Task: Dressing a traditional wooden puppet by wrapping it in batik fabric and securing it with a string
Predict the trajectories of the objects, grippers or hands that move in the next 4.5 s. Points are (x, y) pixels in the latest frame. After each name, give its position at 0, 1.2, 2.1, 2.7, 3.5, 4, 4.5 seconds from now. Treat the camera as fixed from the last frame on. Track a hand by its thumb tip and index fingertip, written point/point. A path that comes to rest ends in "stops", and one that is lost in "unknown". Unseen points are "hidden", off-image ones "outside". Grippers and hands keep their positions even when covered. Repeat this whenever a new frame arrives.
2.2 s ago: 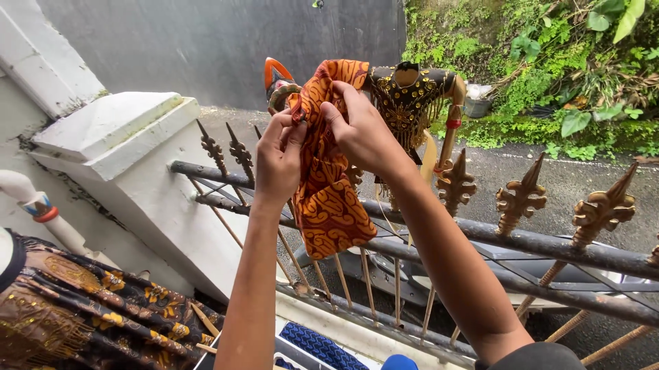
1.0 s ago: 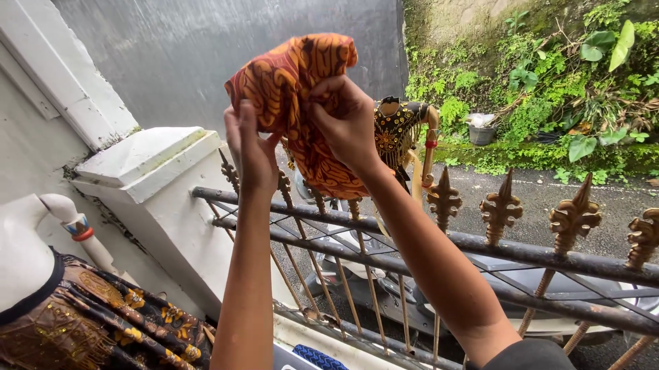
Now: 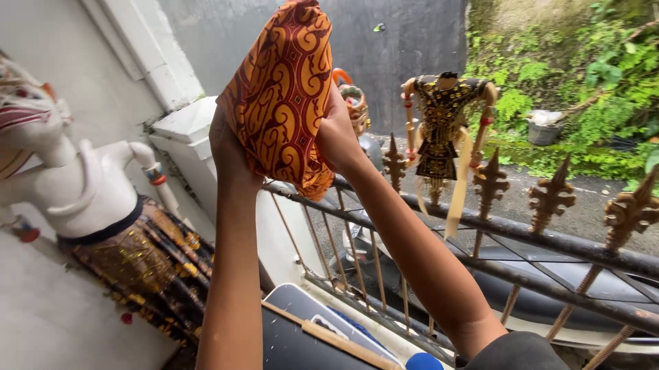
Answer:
orange batik cloth: (283, 103) (163, 369) outside outside outside outside outside
left hand: (238, 96)/(247, 98) outside outside outside outside outside outside
right hand: (298, 103)/(305, 80) outside/(184, 346) outside outside outside/(231, 368) outside outside

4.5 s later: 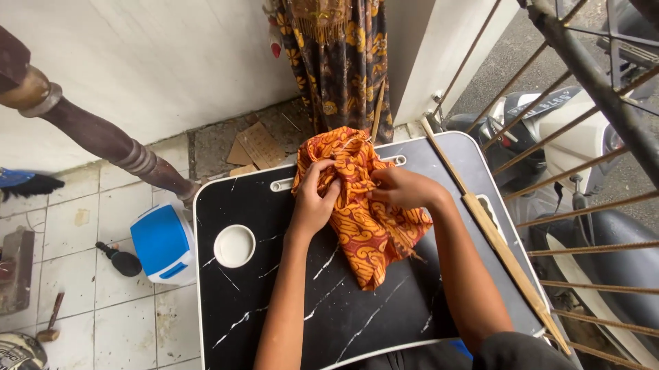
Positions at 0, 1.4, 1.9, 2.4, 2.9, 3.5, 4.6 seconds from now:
orange batik cloth: (360, 203) (344, 182) (346, 201) (358, 199) (357, 200) (365, 196) (356, 197)
left hand: (337, 182)/(336, 164) (303, 164)/(307, 153) (308, 178)/(324, 166) (338, 177)/(343, 171) (319, 165)/(323, 156) (338, 188)/(345, 179) (335, 163)/(302, 137)
right hand: (374, 189)/(375, 190) (372, 154)/(375, 149) (396, 151)/(391, 144) (393, 133)/(381, 134) (391, 154)/(376, 153) (394, 157)/(381, 141) (376, 159)/(370, 165)

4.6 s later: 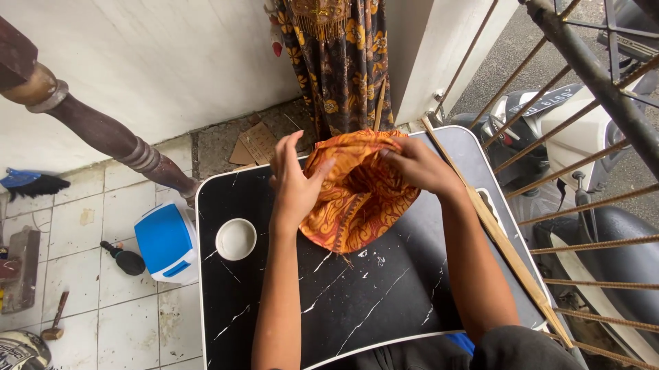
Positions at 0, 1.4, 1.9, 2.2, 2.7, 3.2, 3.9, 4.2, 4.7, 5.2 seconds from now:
orange batik cloth: (356, 191) (361, 196) (368, 182) (348, 177) (355, 184) (348, 189) (359, 168) (363, 178) (360, 193) (375, 185)
left hand: (334, 158)/(301, 133) (327, 160)/(328, 142) (339, 200)/(329, 182) (314, 157)/(319, 155) (308, 152)/(311, 143) (296, 151)/(312, 148) (335, 161)/(327, 149) (306, 140)/(311, 141) (308, 140)/(306, 139) (339, 163)/(346, 152)
right hand: (375, 154)/(370, 160) (395, 163)/(371, 148) (400, 139)/(388, 118) (372, 170)/(385, 137) (388, 140)/(376, 142) (369, 192)/(367, 138) (381, 133)/(374, 142) (386, 147)/(374, 135) (389, 149)/(373, 137) (398, 138)/(387, 116)

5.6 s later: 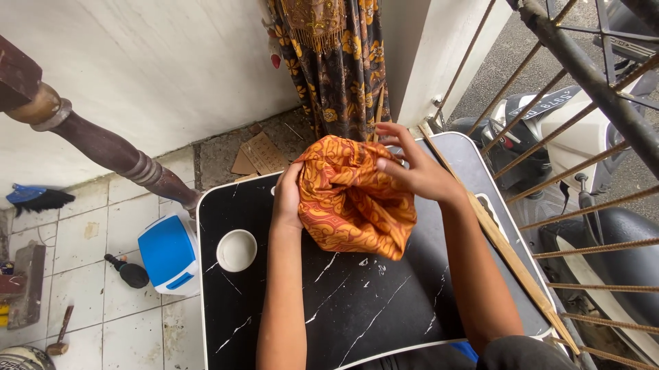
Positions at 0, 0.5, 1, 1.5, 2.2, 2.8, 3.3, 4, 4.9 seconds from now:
orange batik cloth: (354, 195) (364, 204) (360, 172) (355, 184) (363, 201) (360, 171) (362, 178) (353, 176) (367, 191)
left hand: (309, 162)/(314, 160) (317, 169)/(321, 154) (326, 173)/(332, 156) (303, 155)/(311, 149) (312, 155)/(317, 151) (351, 179)/(303, 147) (301, 160)/(306, 154) (337, 178)/(296, 139) (339, 172)/(321, 146)
right hand: (374, 166)/(376, 124) (395, 171)/(367, 141) (394, 173)/(382, 119) (394, 142)/(386, 132) (392, 211)/(370, 133) (392, 151)/(383, 122) (399, 143)/(384, 129) (378, 157)/(370, 133) (393, 158)/(373, 137)

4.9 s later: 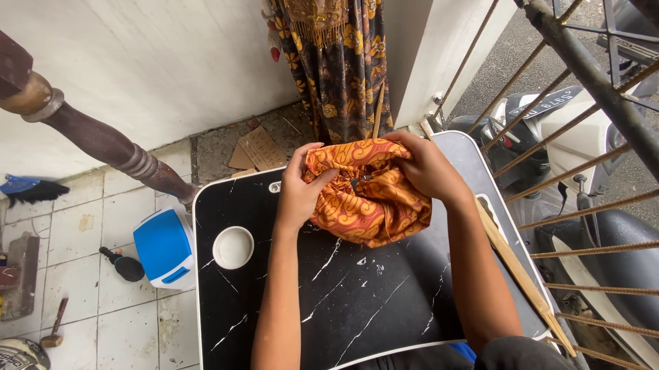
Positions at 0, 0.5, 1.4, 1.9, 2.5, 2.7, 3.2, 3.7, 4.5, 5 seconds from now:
orange batik cloth: (368, 191) (358, 184) (371, 190) (363, 181) (367, 204) (367, 205) (364, 206) (364, 206) (377, 206) (377, 206)
left hand: (340, 171)/(322, 144) (340, 164)/(329, 143) (341, 191)/(329, 146) (327, 174)/(328, 156) (340, 191)/(323, 155) (347, 188)/(319, 147) (329, 200)/(348, 205) (341, 200)/(346, 186) (369, 126)/(369, 126) (446, 103)/(448, 111)
right hand: (395, 158)/(375, 136) (363, 202)/(360, 129) (387, 165)/(372, 137) (381, 180)/(373, 137) (381, 185)/(377, 139) (377, 190)/(366, 146) (384, 221)/(367, 188) (378, 215)/(363, 184) (416, 122)/(414, 114) (519, 105)/(524, 88)

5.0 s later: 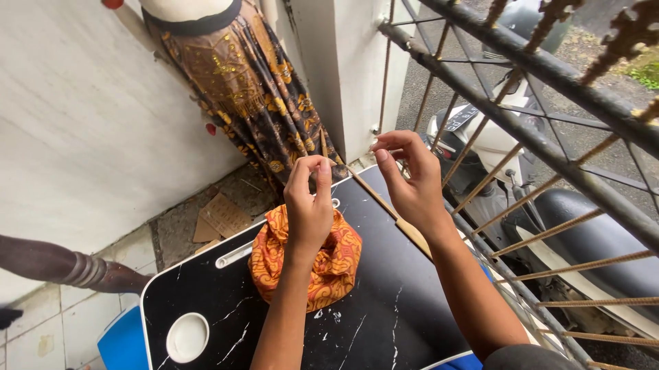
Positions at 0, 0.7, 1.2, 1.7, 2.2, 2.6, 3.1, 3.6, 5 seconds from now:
puppet torso in black sequined top: hidden outside outside outside outside outside outside outside (208, 218)
left hand: (322, 162)/(329, 165) (470, 119)/(471, 132) outside outside outside outside unknown
right hand: (379, 150)/(379, 136) (610, 114)/(619, 98) outside unknown

